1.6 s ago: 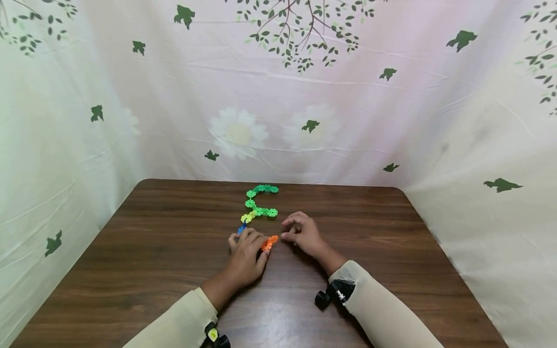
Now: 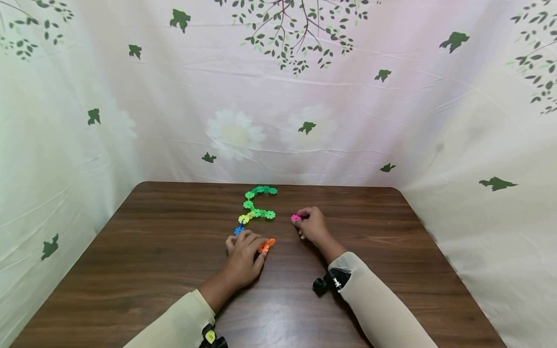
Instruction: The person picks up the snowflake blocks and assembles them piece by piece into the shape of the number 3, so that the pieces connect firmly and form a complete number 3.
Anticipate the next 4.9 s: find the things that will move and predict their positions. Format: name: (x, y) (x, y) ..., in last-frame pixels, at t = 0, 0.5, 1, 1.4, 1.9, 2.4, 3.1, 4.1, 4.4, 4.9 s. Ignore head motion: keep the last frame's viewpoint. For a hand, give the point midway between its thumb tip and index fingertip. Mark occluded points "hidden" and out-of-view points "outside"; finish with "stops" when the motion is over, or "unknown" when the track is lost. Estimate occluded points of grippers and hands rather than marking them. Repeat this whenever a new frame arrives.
pink snowflake block: (296, 218) (295, 221) (287, 227) (283, 233) (279, 235) stops
left hand: (271, 249) (271, 249) (271, 249) (272, 249) (272, 249) (272, 250) (274, 251) (276, 253) (272, 247) (259, 228)
right hand: (299, 220) (297, 222) (290, 225) (287, 233) (282, 234) (280, 239) (281, 242) (281, 241) (283, 240) (282, 226)

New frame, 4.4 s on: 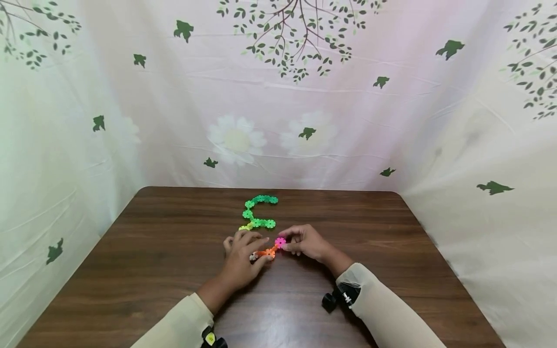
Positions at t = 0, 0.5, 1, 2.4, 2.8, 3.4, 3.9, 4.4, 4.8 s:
pink snowflake block: (280, 243) (281, 242) (283, 244) hidden hidden (300, 234) (299, 234) (294, 221) (280, 210)
left hand: (273, 250) (260, 232) (256, 222) (263, 227) (260, 227) (253, 227) (257, 230) stops
right hand: (285, 244) (284, 230) (278, 225) (274, 223) (274, 224) (261, 244) (264, 252) (272, 245) (277, 236)

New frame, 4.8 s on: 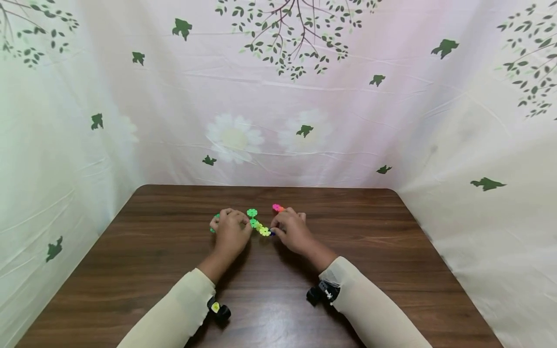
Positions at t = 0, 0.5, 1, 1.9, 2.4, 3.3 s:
pink snowflake block: (278, 207) (267, 204) (267, 203) (267, 203) (265, 202) (254, 208)
multicolored snowflake block assembly: (256, 224) (258, 229) (257, 232) (257, 231) (259, 230) (277, 226)
left hand: (252, 227) (256, 234) (255, 228) (257, 220) (257, 223) (269, 228)
right hand: (275, 232) (278, 231) (278, 231) (271, 236) (275, 231) (292, 220)

